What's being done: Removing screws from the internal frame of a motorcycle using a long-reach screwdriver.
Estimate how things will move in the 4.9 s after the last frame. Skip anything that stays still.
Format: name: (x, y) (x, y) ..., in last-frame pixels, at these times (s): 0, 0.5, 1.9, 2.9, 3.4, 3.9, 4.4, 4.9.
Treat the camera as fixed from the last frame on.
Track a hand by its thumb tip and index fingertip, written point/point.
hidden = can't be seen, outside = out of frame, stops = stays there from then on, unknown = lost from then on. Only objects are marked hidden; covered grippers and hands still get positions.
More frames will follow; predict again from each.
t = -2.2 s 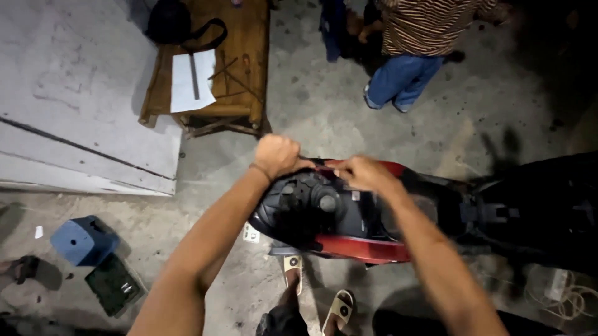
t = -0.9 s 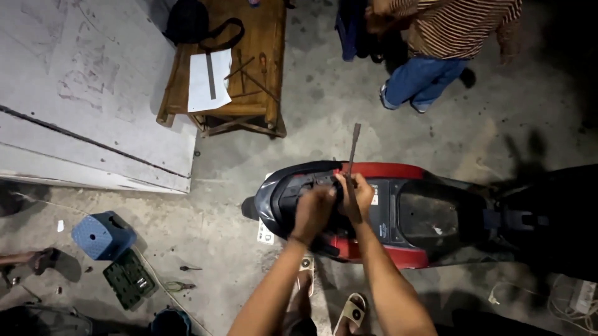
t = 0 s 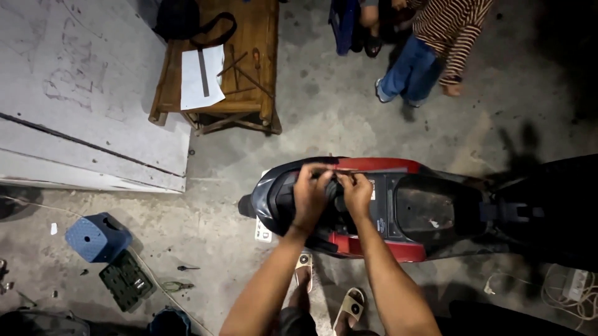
T-handle socket wrench: (336, 172) (357, 170) hidden (334, 165) (341, 158) (342, 160) (338, 160) (334, 160)
left hand: (329, 171)/(325, 165) (348, 211)/(346, 210) (372, 155)/(395, 145) (375, 197)/(383, 193) (341, 115)/(341, 116) (324, 203)/(324, 192) (390, 130)/(383, 137) (301, 154)/(303, 155)
right hand: (341, 175)/(346, 173) (343, 170)/(341, 170) (341, 174)/(346, 179) (329, 164)/(327, 168) (330, 167)/(329, 167) (338, 168)/(333, 165) (341, 169)/(339, 169) (330, 166)/(335, 168)

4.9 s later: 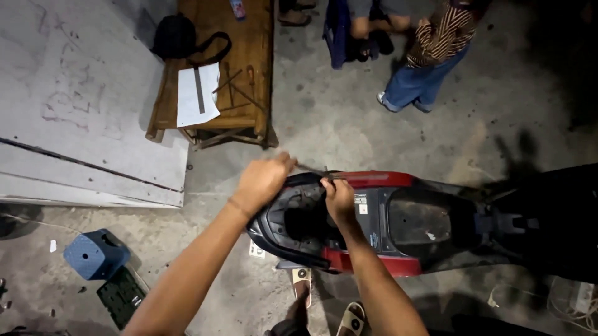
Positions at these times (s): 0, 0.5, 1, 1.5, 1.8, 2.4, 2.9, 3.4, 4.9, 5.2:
T-handle socket wrench: (322, 174) (328, 174) (326, 173) (336, 179) (319, 169) (335, 174) (330, 173) (333, 175) stops
left hand: (287, 170)/(289, 170) (343, 176)/(331, 175) (305, 131)/(305, 138) (332, 214)/(328, 219) (386, 195)/(375, 189) (305, 190)/(297, 192) (404, 184)/(396, 185) (302, 179)/(298, 180) (346, 181)/(334, 164) (381, 148)/(371, 151)
right hand: (320, 180)/(326, 181) (326, 181)/(323, 181) (321, 181)/(318, 178) (326, 180)/(318, 180) (320, 179)/(320, 179) (318, 180)/(324, 178) (324, 183)/(327, 182) (320, 180)/(328, 187) (325, 182)/(323, 181) (330, 191)/(331, 193)

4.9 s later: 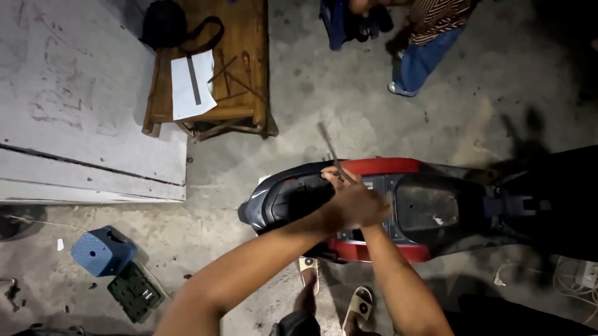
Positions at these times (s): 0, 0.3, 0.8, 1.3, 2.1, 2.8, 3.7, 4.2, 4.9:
T-handle socket wrench: (337, 165) (339, 167) (343, 170) (345, 170) (341, 171) (337, 172) (317, 155) (304, 171) (342, 183)
silver bolt: hidden hidden hidden hidden hidden hidden (328, 180) (337, 166) hidden
left hand: (353, 175)/(339, 158) (387, 138)/(376, 141) (328, 231)/(325, 233) (358, 121)/(355, 129) (341, 175)/(342, 169) (336, 179)/(338, 171) (326, 161)/(326, 158) (309, 175)/(310, 179) (346, 198)/(345, 206)
right hand: (330, 175)/(327, 173) (335, 183)/(336, 185) (324, 176)/(320, 174) (331, 177)/(331, 176) (336, 179)/(334, 177) (332, 181)/(337, 173) (326, 181)/(325, 178) (339, 167)/(336, 163) (342, 189)/(333, 200)

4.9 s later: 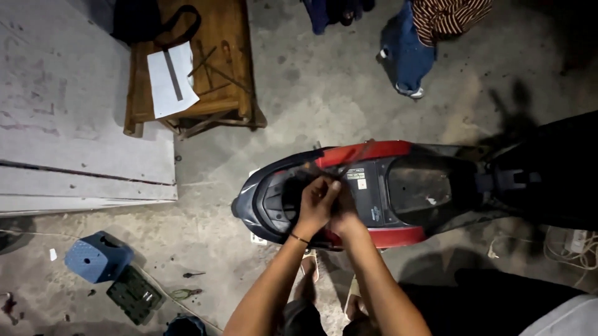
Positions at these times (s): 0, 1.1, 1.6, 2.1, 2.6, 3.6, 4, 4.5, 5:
T-handle socket wrench: (332, 170) (287, 172) (294, 162) (315, 160) (319, 158) (311, 171) (310, 175) (301, 163) (301, 174)
left hand: (337, 184)/(336, 192) (299, 176)/(296, 172) (299, 163)/(298, 158) (307, 165)/(316, 167) (291, 145)/(280, 118) (312, 174)/(296, 165) (302, 178)/(297, 173) (304, 190)/(297, 177) (294, 184)/(296, 166)
right hand: (333, 176)/(324, 188) (376, 204)/(382, 180) (350, 158)/(347, 157) (299, 162)/(330, 148) (314, 164)/(317, 161) (315, 182)/(312, 178) (311, 177)/(314, 179) (307, 187)/(314, 162) (298, 177)/(302, 176)

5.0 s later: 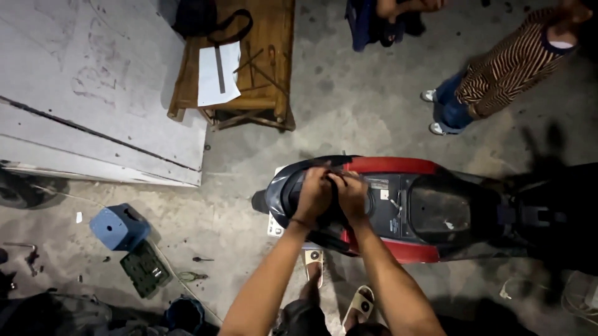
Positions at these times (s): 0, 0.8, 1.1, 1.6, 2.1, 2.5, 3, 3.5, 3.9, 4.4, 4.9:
T-handle socket wrench: (333, 172) (338, 170) (334, 166) (340, 170) (335, 171) (340, 167) (338, 171) (341, 168) (339, 167) (338, 164) (348, 165)
left hand: (326, 179)/(330, 164) (344, 174)/(342, 164) (346, 171)/(345, 168) (339, 175)/(338, 169) (341, 176)/(338, 168) (341, 171)/(345, 164) (346, 175)/(345, 165) (342, 174)/(339, 167) (342, 170)/(341, 168) (343, 170)/(345, 166) (344, 167)/(349, 164)
right hand: (329, 175)/(333, 174) (338, 173)/(337, 179) (337, 173)/(336, 175) (337, 173)/(335, 179) (341, 172)/(338, 179) (336, 170)/(336, 173) (336, 173)/(339, 175) (340, 175)/(340, 174) (334, 171)/(342, 171) (336, 171)/(340, 174) (339, 170)/(340, 172)

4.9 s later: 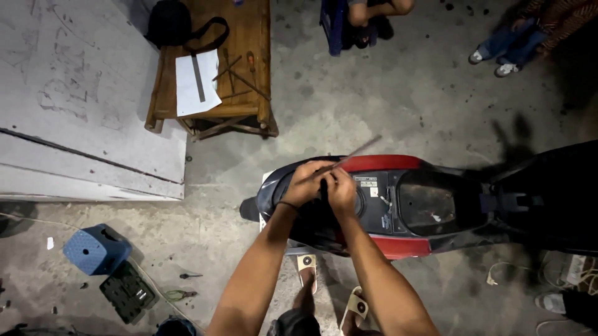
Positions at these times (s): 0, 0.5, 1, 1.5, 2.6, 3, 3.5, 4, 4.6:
T-handle socket wrench: (335, 165) (332, 166) (325, 167) (324, 177) (301, 154) (296, 154) (290, 161) (266, 161) (265, 190)
silver bolt: (385, 201) (385, 201) (385, 201) (385, 201) (385, 201) (385, 201) hidden hidden (378, 189)
silver bolt: hidden hidden hidden hidden (315, 177) (337, 169) (386, 193) (385, 186) (384, 174)
left hand: (331, 167)/(336, 164) (330, 174)/(335, 168) (324, 174)/(324, 167) (330, 181)/(334, 178) (305, 160)/(308, 151) (303, 158)/(305, 154) (297, 167)/(298, 163) (268, 168)/(272, 171) (271, 194)/(275, 197)
right hand: (326, 172)/(326, 174) (326, 176)/(327, 179) (313, 187)/(325, 176) (318, 178)/(322, 173) (315, 176)/(318, 173) (350, 163)/(348, 162) (375, 197)/(391, 201) (380, 195)/(384, 201) (380, 179)/(378, 181)

